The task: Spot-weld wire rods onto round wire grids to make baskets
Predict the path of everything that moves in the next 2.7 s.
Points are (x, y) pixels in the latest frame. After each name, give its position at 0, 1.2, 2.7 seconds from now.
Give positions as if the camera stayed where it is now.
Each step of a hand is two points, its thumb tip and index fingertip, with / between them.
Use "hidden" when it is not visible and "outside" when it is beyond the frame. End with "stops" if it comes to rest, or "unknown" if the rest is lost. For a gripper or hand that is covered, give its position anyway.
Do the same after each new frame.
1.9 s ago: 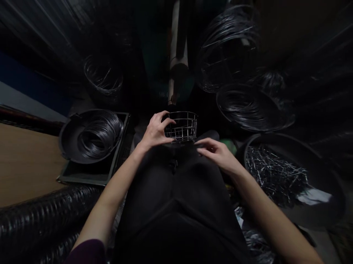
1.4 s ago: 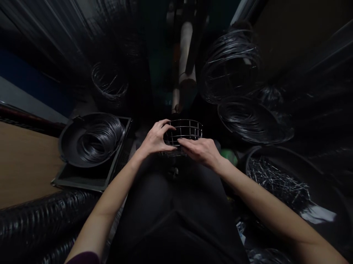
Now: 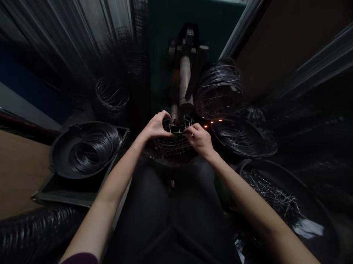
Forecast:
round wire basket: (174, 135) (170, 143) (174, 140)
left hand: (173, 135)/(170, 120) (161, 151)/(157, 133) (174, 144)/(171, 128)
right hand: (184, 132)/(183, 133) (194, 171)/(192, 160) (183, 142)/(178, 138)

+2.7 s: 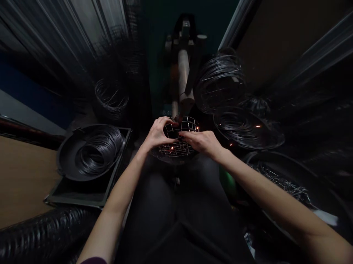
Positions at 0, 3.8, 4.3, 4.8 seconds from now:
round wire basket: (176, 137) outside outside outside
left hand: (177, 141)/(173, 125) outside outside (31, 234)/(22, 220)

